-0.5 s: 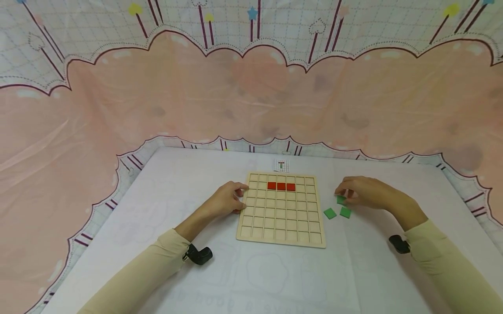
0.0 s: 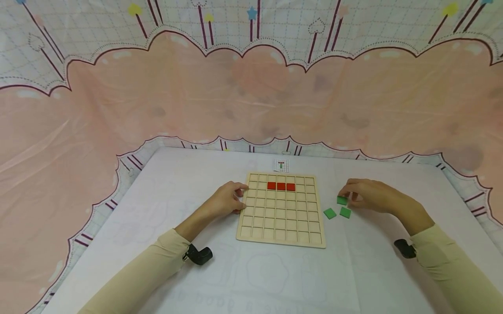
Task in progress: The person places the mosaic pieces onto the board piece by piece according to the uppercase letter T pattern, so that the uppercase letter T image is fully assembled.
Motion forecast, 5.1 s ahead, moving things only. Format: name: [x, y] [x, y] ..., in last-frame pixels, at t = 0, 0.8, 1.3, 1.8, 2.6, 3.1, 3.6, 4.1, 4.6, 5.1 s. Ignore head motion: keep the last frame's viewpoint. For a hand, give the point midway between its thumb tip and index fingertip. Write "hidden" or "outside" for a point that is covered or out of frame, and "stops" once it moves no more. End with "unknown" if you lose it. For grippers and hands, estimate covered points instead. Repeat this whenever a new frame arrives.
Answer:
green square mosaic tile: [342, 201] [341, 200] [341, 200] [340, 199] [329, 191] [316, 189] [308, 189] [300, 189] [292, 191] [283, 192]
right hand: [339, 203] [336, 204] [336, 203] [335, 201] [324, 193] [312, 190] [302, 192] [293, 193] [285, 194] [277, 195]

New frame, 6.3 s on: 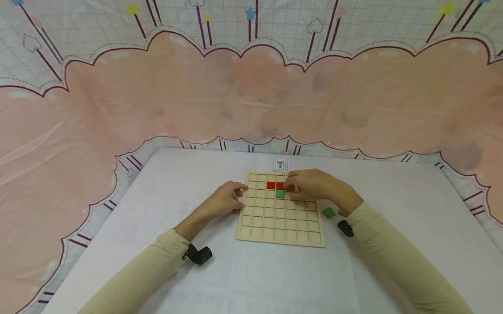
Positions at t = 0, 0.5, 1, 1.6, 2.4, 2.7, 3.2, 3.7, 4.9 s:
right hand: [282, 194] [298, 196] [314, 202] [326, 211] stops

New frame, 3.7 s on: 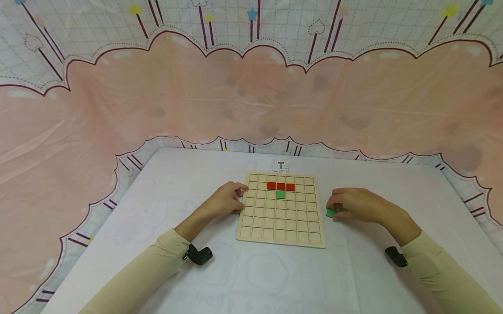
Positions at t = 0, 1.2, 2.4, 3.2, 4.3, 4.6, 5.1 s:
green square mosaic tile: [331, 213] [332, 210] [323, 201] [308, 198] [289, 199] [286, 200] [282, 202]
right hand: [326, 217] [327, 214] [317, 202] [301, 201] [283, 203] [279, 203] [275, 205]

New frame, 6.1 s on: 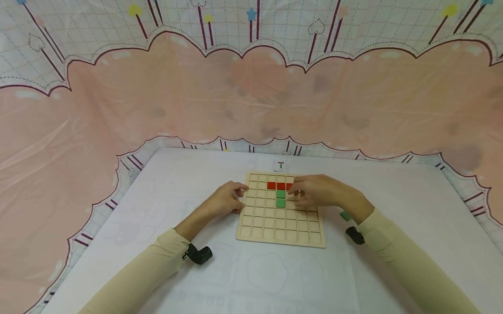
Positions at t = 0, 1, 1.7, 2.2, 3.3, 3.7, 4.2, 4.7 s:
green square mosaic tile: [346, 215] [346, 215] [346, 215] [345, 214] [347, 214] [345, 212] [338, 204] [325, 200]
right hand: [288, 201] [320, 208] [338, 219] [340, 217] [341, 217] [340, 214] [334, 205] [320, 201]

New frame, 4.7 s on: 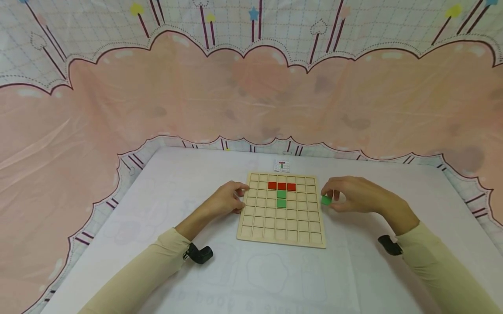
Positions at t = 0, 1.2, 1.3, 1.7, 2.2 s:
green square mosaic tile: [326, 201] [293, 204] [291, 204] [286, 207] [282, 211]
right hand: [321, 202] [286, 207] [284, 207] [280, 209] [276, 213]

